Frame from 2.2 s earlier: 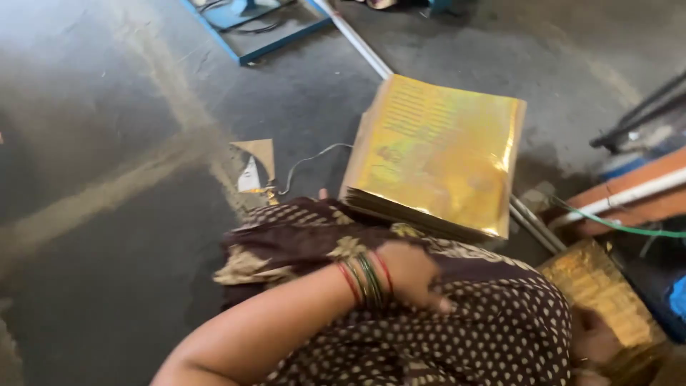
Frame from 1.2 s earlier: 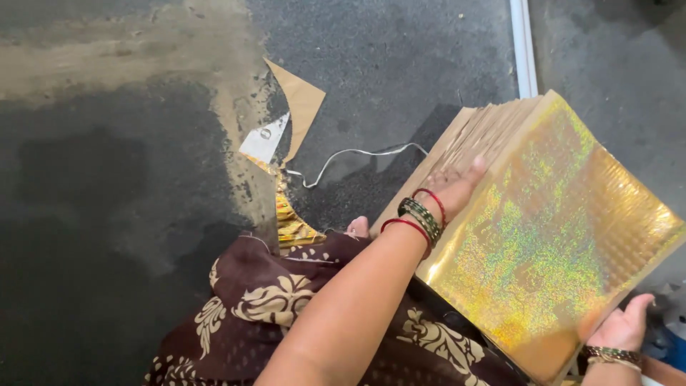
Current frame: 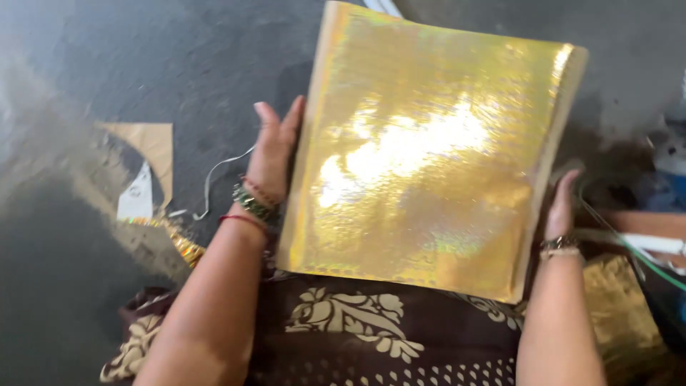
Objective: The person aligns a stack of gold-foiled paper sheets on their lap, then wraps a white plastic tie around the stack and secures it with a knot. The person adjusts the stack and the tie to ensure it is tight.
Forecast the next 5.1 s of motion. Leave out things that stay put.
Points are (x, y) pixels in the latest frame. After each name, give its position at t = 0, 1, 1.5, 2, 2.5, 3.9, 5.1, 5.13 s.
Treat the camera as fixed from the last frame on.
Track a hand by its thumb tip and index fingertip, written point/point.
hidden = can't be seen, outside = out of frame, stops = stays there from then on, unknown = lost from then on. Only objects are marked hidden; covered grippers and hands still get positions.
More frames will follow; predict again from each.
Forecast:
stack of gold-foiled paper sheets: (429, 159) (440, 182) (427, 178) (378, 189) (391, 171) (390, 172) (378, 162) (377, 162)
gold-foiled sheet with brown back: (431, 155) (428, 181) (451, 145) (419, 148) (422, 142) (424, 139) (444, 121) (444, 122)
left hand: (275, 106)/(326, 107) (299, 95)/(322, 83) (120, 131)/(203, 96) (268, 145)/(276, 142) (296, 146)/(300, 142) (294, 147)/(298, 140) (298, 138)/(306, 134) (298, 138)/(306, 134)
right hand: (580, 172)/(534, 164) (616, 169)/(565, 134) (663, 186)/(638, 146) (361, 271)/(373, 226) (335, 267)/(344, 218) (338, 260)/(339, 225) (333, 257)/(338, 220) (332, 257)/(338, 220)

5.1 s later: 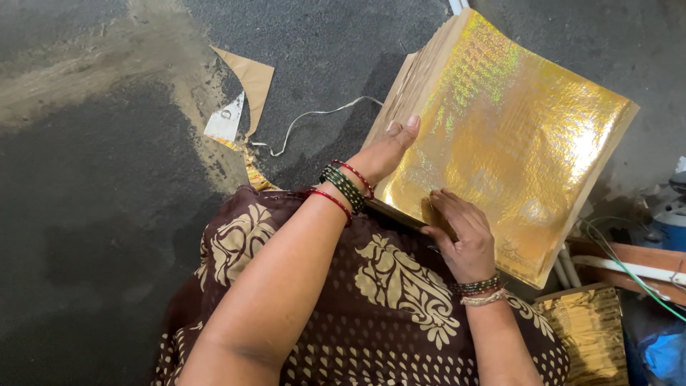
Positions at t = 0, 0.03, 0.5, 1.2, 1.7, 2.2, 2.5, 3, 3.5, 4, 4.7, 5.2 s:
stack of gold-foiled paper sheets: (498, 152) (498, 153) (492, 152) (481, 161) (507, 167) (513, 167) (506, 172) (515, 173) (514, 179) (518, 176) (538, 168) (544, 169)
gold-foiled sheet with brown back: (506, 150) (506, 150) (517, 144) outside (560, 171) (512, 162) (509, 165) (510, 165) (500, 175) (501, 172) (510, 161) (521, 164)
white plastic tie: (316, 113) (316, 113) (316, 113) (316, 113) (316, 113) (316, 113) (316, 113) (316, 113) (316, 113) (316, 113) (316, 113) (611, 268)
left hand: (417, 121)/(397, 125) (417, 121)/(397, 125) (416, 120)/(398, 123) (466, 176)/(462, 169) (491, 183)/(475, 166) (432, 155)/(406, 119) (417, 155)/(408, 117) (414, 160)/(407, 119) (403, 168)/(397, 126) (408, 171)/(403, 125) (542, 185)/(555, 145) (538, 183)/(552, 144)
right hand: (420, 226)/(434, 196) (419, 226)/(434, 196) (454, 209)/(449, 198) outside (608, 276)/(599, 263) (532, 268)/(525, 260) (508, 281)/(492, 271) (587, 300)/(583, 289) (606, 227)/(627, 208) (532, 216)/(571, 195) (536, 210)/(571, 187) (573, 230)/(576, 232)

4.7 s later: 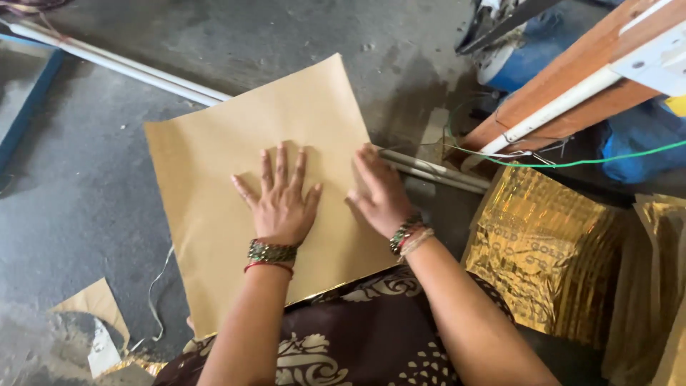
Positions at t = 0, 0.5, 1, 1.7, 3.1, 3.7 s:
stack of gold-foiled paper sheets: (277, 198) (286, 192) (289, 192) (293, 192) (279, 202) (279, 202)
gold-foiled sheet with brown back: (274, 195) (285, 189) (289, 189) (291, 188) (276, 199) (276, 199)
white plastic tie: (153, 287) (499, 160) (473, 165) (407, 112) (310, 176) (317, 189)
left hand: (322, 187)/(305, 148) (321, 185)/(304, 149) (324, 187)/(308, 151) (326, 188)/(309, 151) (311, 193)/(297, 159) (246, 176)/(257, 181)
right hand: (356, 194)/(366, 154) (447, 153)/(450, 151) (410, 152)/(409, 148) (396, 135)/(389, 143) (330, 181)/(323, 183) (328, 200)/(323, 199)

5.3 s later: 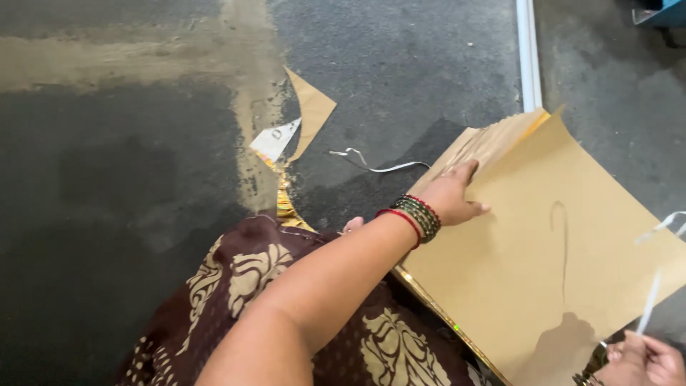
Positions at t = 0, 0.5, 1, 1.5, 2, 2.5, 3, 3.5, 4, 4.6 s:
stack of gold-foiled paper sheets: (531, 252) (532, 252) (534, 253) (525, 249) (549, 251) (549, 251) (517, 251) (519, 251) (515, 256) (568, 244)
gold-foiled sheet with brown back: (547, 252) (549, 253) (550, 253) (545, 247) (567, 249) (567, 249) (528, 250) (527, 249) (521, 255) (576, 242)
white plastic tie: (651, 300) (632, 287) (609, 271) (559, 283) (569, 278) (565, 275) (587, 242) (550, 240) (532, 246) (554, 239)
left hand: (488, 212)/(476, 160) (481, 215)/(471, 162) (483, 213)/(473, 162) (476, 208)/(473, 158) (471, 200)/(475, 167) (460, 164)/(464, 169) (520, 166)/(527, 169) (512, 163)/(512, 172) (454, 153)/(458, 164) (479, 151)/(483, 157)

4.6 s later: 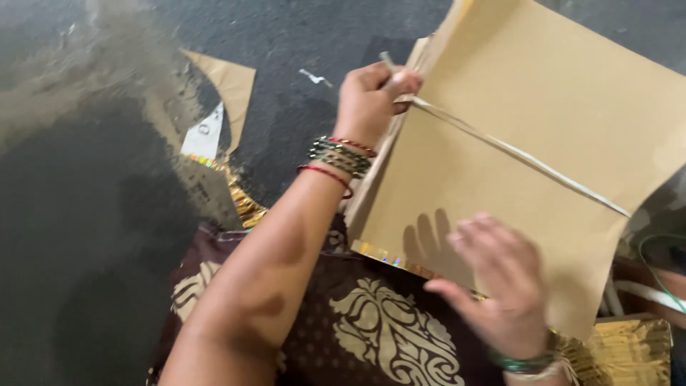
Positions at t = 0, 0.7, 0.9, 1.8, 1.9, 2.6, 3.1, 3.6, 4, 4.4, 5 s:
stack of gold-foiled paper sheets: (514, 161) (489, 164) (486, 162) (497, 170) (500, 163) (503, 168) (502, 166) (488, 169) (488, 169) (478, 175) (480, 172)
gold-foiled sheet with brown back: (523, 157) (503, 160) (498, 157) (505, 165) (507, 159) (508, 167) (509, 165) (500, 167) (500, 167) (487, 173) (490, 170)
white plastic tie: (512, 151) (500, 145) (503, 144) (498, 148) (495, 146) (500, 148) (503, 156) (519, 172) (470, 144) (488, 160) (496, 159)
left hand: (404, 75)/(412, 79) (419, 67)/(420, 87) (421, 65)/(421, 87) (398, 76)/(404, 89) (391, 77)/(396, 84) (396, 85)/(405, 90) (372, 85)/(381, 88) (389, 90)/(393, 97) (385, 94)/(390, 99) (376, 92)/(384, 99) (376, 90)/(384, 96)
right hand: (439, 276)/(468, 229) (390, 263)/(394, 223) (391, 261)/(388, 230) (387, 259)/(385, 236) (387, 260)/(387, 235) (590, 230)/(596, 218) (637, 220)/(644, 207) (426, 112)/(421, 98) (573, 108)/(582, 89) (677, 131)/outside (674, 115)/(681, 125)

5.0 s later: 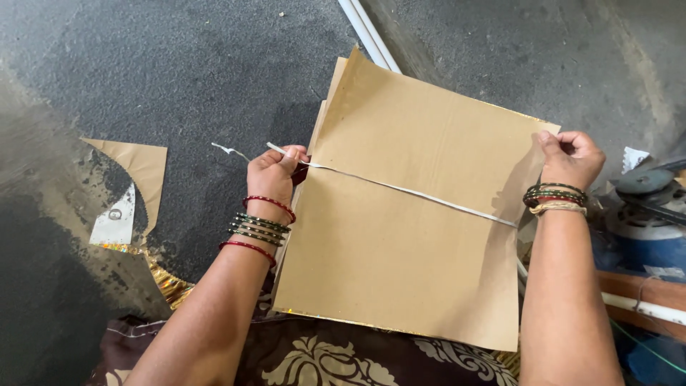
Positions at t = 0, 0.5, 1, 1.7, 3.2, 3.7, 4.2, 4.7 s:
stack of gold-foiled paper sheets: (409, 202) (410, 201) (424, 200) (409, 214) (389, 217) (385, 242) (421, 236) (421, 228)
gold-foiled sheet with brown back: (417, 198) (418, 197) (430, 197) (414, 210) (394, 215) (395, 239) (433, 232) (434, 223)
white plastic tie: (412, 193) (407, 191) (410, 191) (412, 196) (407, 197) (398, 180) (466, 237) (459, 222)
left hand: (294, 147)/(303, 152) (293, 150)/(300, 153) (314, 153)/(321, 159) (313, 151)/(319, 154) (315, 151)/(323, 157) (324, 144)/(330, 151) (333, 150)/(337, 160) (268, 168)/(267, 161)
right hand: (543, 133)/(550, 141) (539, 132)/(552, 136) (518, 146)/(516, 136) (374, 355)/(372, 306) (354, 314)/(339, 291) (370, 235)/(364, 219) (331, 185)/(330, 170) (333, 181)/(334, 176)

